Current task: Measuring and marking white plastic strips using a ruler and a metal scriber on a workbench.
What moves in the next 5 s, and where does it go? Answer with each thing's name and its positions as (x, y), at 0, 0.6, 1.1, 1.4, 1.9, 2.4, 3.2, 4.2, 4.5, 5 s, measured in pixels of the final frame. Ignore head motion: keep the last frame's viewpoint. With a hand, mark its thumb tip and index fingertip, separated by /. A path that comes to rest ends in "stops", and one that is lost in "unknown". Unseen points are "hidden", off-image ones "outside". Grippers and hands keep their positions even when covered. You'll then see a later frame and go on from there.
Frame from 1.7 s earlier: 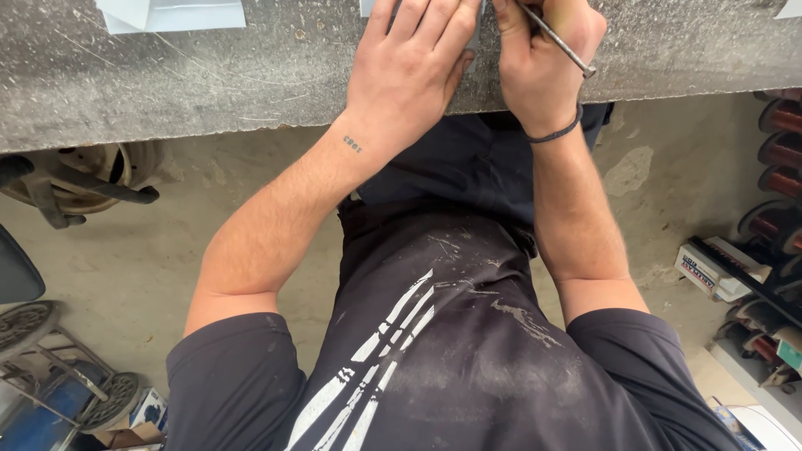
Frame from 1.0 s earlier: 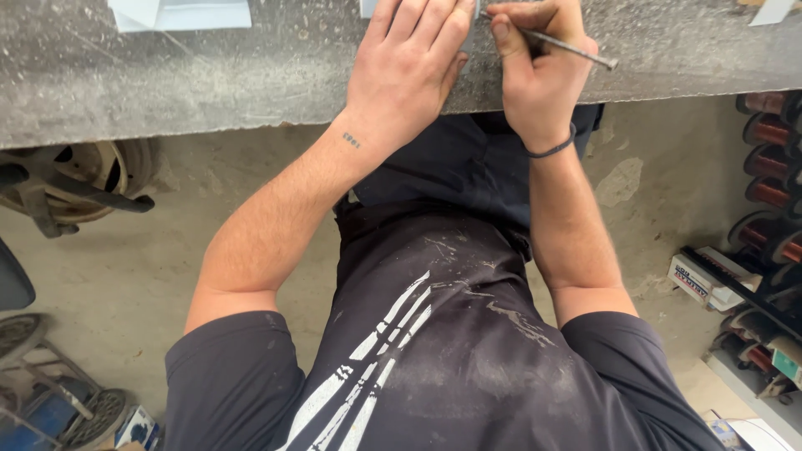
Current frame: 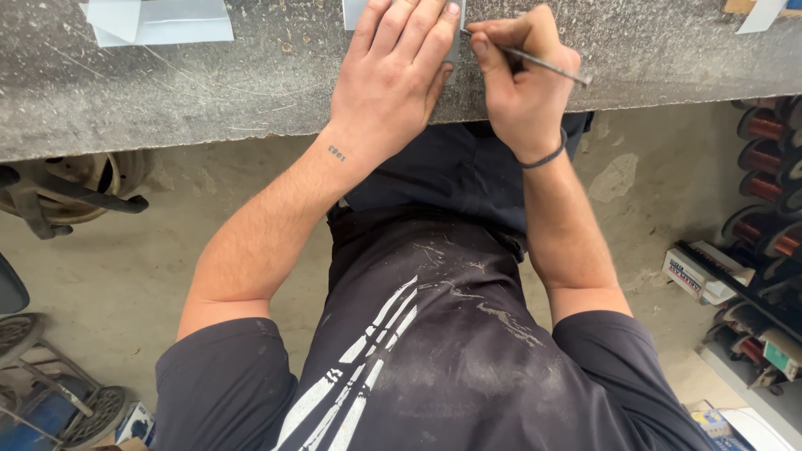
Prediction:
thin metal scriber: (526, 56) (461, 180) (416, 58) outside stops
short steel ruler: (454, 31) (450, 22) outside stops
white plastic strip: (401, 11) (358, 29) (367, 136) (393, 124) (469, 155) (471, 143) (477, 152) (493, 147) (490, 166) (491, 154)
left hand: (441, 66)/(446, 8) (398, 77)/(398, 16) (352, 145)/(349, 134) (396, 130)/(374, 75) (467, 145)/(476, 111) (467, 147)/(466, 128) (467, 161)/(469, 147) (489, 140)/(486, 128) (504, 161)/(506, 143) (486, 146)/(478, 142)
right hand: (478, 25)/(498, 30) (440, 144)/(449, 133) (431, 1)/outside outside (484, 132)/(500, 121) (476, 141)/(489, 127) (473, 147)/(493, 143) (506, 134)/(515, 135) (503, 145)/(510, 142) (498, 150)/(510, 138)

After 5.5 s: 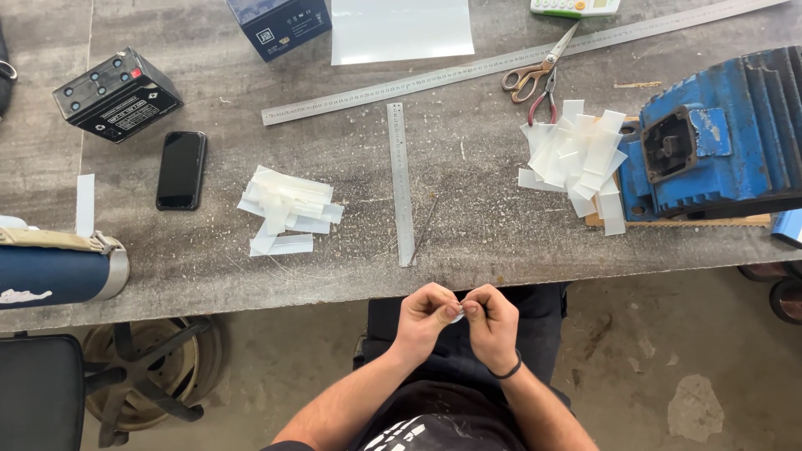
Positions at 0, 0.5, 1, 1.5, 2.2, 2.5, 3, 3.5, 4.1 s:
white plastic strip: (459, 313) (450, 289) hidden hidden hidden hidden hidden hidden hidden
left hand: (456, 309)/(453, 310) (433, 278)/(440, 278) (431, 282)/(445, 299) (469, 317)/(465, 342) (471, 325)/(472, 347) (472, 326)/(477, 348) (360, 282)/(369, 290) (288, 278)/(293, 264) (280, 279)/(287, 277)
right hand: (464, 298)/(468, 304) (460, 298)/(466, 291) (573, 216)/(577, 206) (471, 334)/(454, 304) (478, 331)/(450, 325) (476, 330)/(453, 329) (470, 301)/(460, 305) (459, 302)/(455, 305) (445, 305)/(444, 307)

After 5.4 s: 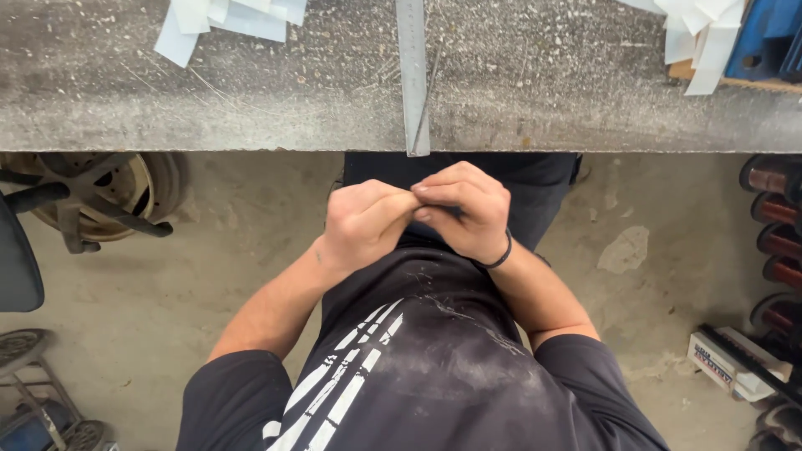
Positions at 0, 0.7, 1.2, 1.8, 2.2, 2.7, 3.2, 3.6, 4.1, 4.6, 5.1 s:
white plastic strip: hidden (449, 202) (470, 204) (457, 224) (464, 234) (474, 246) (461, 234) (465, 243) (458, 274) (459, 225) (433, 204)
left hand: (414, 206)/(416, 203) (444, 221)/(437, 176) (450, 222)/(448, 222) (444, 236)/(438, 240) (453, 252)/(435, 264) (454, 250)/(437, 251) (449, 251)/(427, 257) (444, 257)/(422, 261) (425, 218)/(414, 220) (436, 232)/(404, 237) (419, 236)/(395, 250)
right hand: (406, 217)/(418, 193) (462, 199)/(472, 197) (442, 223)/(431, 190) (443, 220)/(423, 196) (466, 207)/(473, 200) (477, 259)/(472, 214) (463, 209)/(459, 195) (484, 216)/(479, 212) (421, 256)/(420, 221) (426, 226)/(427, 202) (607, 168)/(578, 160)

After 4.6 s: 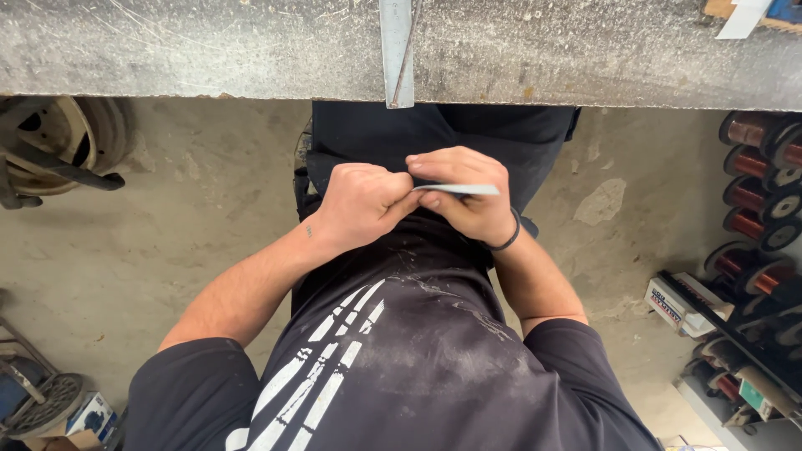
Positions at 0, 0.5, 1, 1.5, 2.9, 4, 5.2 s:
thin metal scriber: (407, 50) (407, 50) (407, 50) (474, 54) (547, 162) (467, 135) (611, 147)
short steel ruler: (396, 44) (396, 44) (402, 31) (439, 45) (513, 41) (461, 45) (469, 37)
white plastic strip: (451, 189) (421, 164) (288, 96) (354, 38) (417, 52) outside outside
left hand: (426, 198)/(389, 204) (407, 204)/(380, 220) (306, 104)/(304, 92) (301, 31)/(300, 24) (399, 73)/(403, 47) (440, 58)/outside (452, 75)/(460, 10)
right hand: (416, 195)/(417, 165) (636, 129)/(600, 117) (412, 107)/(392, 79) (467, 114)/(464, 110) (524, 143)/(544, 136) (454, 130)/(457, 120) (551, 150)/(557, 147)

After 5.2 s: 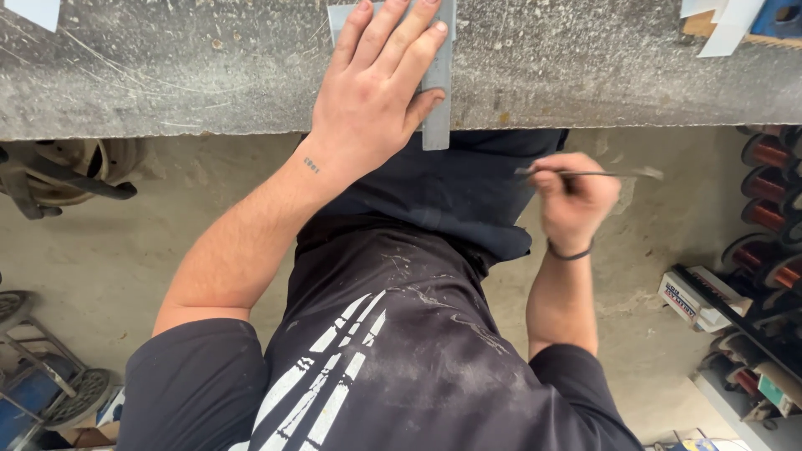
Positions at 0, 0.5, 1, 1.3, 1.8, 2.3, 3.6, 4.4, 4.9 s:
thin metal scriber: (589, 173) (475, 24) hidden hidden hidden hidden hidden (544, 50) (510, 82)
short steel ruler: (440, 63) (437, 72) (434, 74) (433, 77) (430, 77) (433, 79) (433, 81) (432, 88) (426, 92)
white plastic strip: (391, 23) (389, 29) (388, 30) (387, 33) (385, 35) (387, 36) (388, 42) (388, 47) (388, 50)
right hand: (536, 166)/(542, 163) outside/(479, 9) outside/(474, 13) outside/(473, 18) outside/(472, 21) (478, 2)/(474, 23) unknown

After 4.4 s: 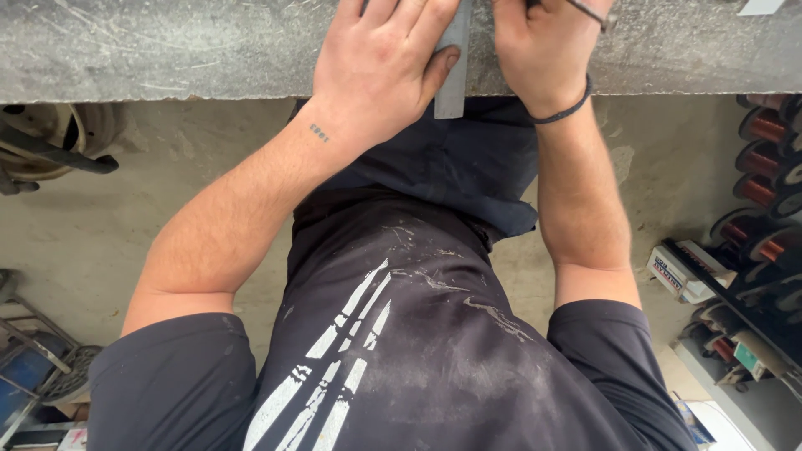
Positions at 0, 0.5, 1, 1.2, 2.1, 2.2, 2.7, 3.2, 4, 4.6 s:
thin metal scriber: (579, 6) (541, 42) outside outside (549, 25) (580, 26) (481, 115) (481, 103) outside outside
short steel ruler: (456, 44) (448, 49) (447, 48) (448, 48) (452, 43) (464, 35) (497, 9) (466, 15) outside outside
white plastic strip: outside outside outside outside outside outside outside (314, 84) (443, 120) (457, 140)
left hand: (440, 57)/outside (444, 58)/outside (443, 58)/outside (438, 64)/outside (449, 51)/outside (455, 47)/outside (466, 33)/outside (346, 98)/(355, 96) (439, 107)/(443, 57) (456, 130)/(459, 79)
right hand: outside/(516, 11) (484, 3)/(504, 8) outside outside outside outside (466, 96)/(483, 64) (453, 88)/(458, 46) (461, 97)/(478, 74) (462, 123)/(474, 111)

